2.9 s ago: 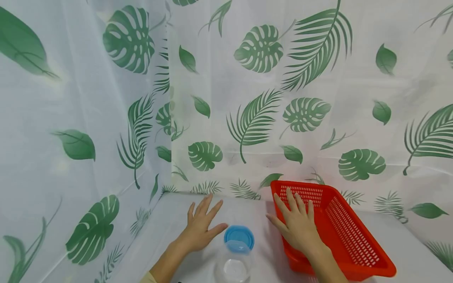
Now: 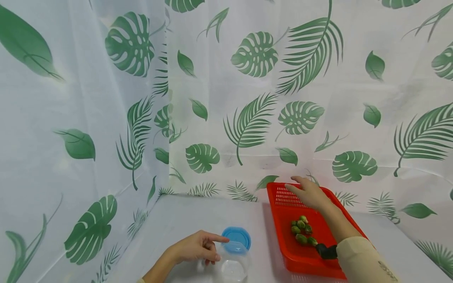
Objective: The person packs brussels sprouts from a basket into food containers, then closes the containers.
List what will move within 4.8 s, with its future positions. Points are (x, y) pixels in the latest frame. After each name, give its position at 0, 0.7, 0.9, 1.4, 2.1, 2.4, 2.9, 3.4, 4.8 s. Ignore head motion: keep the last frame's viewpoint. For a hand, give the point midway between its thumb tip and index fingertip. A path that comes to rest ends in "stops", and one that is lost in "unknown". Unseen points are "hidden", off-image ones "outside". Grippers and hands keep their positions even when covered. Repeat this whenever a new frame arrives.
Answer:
light green brussels sprout: (302, 225) (302, 225) (302, 225) (302, 225) (302, 225) (302, 225) (301, 224) (301, 224) (282, 194)
right hand: (295, 182) (300, 198) (300, 200) (300, 204) (305, 216) (304, 219) (306, 221) (306, 221) (286, 193)

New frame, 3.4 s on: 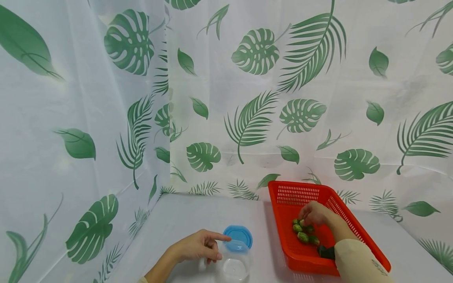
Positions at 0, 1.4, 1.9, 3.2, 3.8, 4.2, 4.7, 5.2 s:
light green brussels sprout: (302, 222) (284, 193) (274, 188) (253, 197) (245, 207) (240, 215) (237, 223) (234, 232)
right hand: (307, 220) (288, 192) (280, 189) (259, 197) (251, 206) (246, 214) (244, 222) (239, 231)

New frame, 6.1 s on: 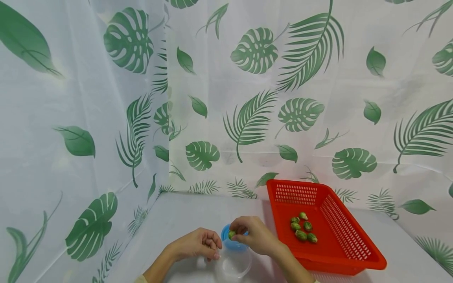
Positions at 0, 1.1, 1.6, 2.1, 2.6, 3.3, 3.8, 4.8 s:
light green brussels sprout: (232, 234) (229, 251) (227, 254) (228, 259) stops
right hand: (237, 234) (235, 252) (233, 255) (233, 256) (234, 255) (239, 234) (239, 221) (250, 199)

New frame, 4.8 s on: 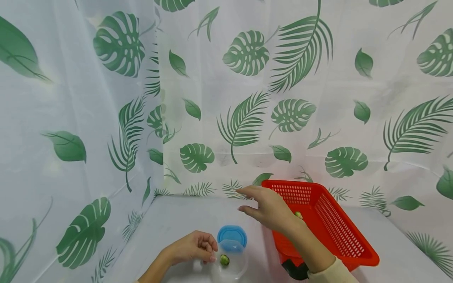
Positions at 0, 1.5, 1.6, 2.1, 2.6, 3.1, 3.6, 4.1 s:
right hand: (245, 200) (280, 184) (282, 184) (289, 186) (295, 190) (299, 199) (302, 209) (306, 214)

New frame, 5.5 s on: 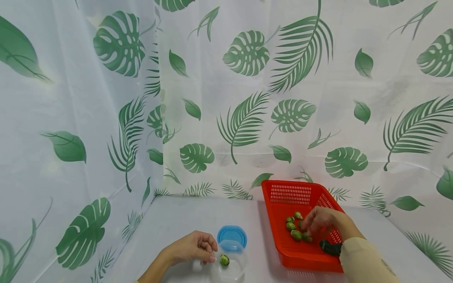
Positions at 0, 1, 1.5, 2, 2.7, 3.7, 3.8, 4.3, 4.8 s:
green brussels sprout: (307, 237) (308, 237) (308, 237) (308, 237) (308, 236) (304, 223) (302, 220) (299, 214) (292, 205)
right hand: (312, 229) (312, 231) (313, 232) (313, 232) (313, 231) (308, 217) (307, 215) (305, 210) (297, 203)

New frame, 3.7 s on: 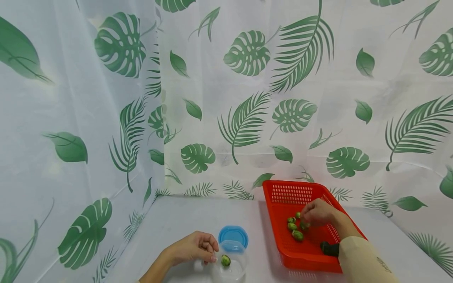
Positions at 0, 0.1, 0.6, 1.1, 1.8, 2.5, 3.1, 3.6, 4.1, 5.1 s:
green brussels sprout: (305, 223) (304, 221) (300, 215) (293, 206) (280, 193) (269, 189) (256, 192) (249, 196) (245, 203) (238, 217)
right hand: (310, 217) (309, 216) (306, 211) (298, 203) (286, 192) (274, 188) (262, 190) (257, 195) (252, 202) (245, 216)

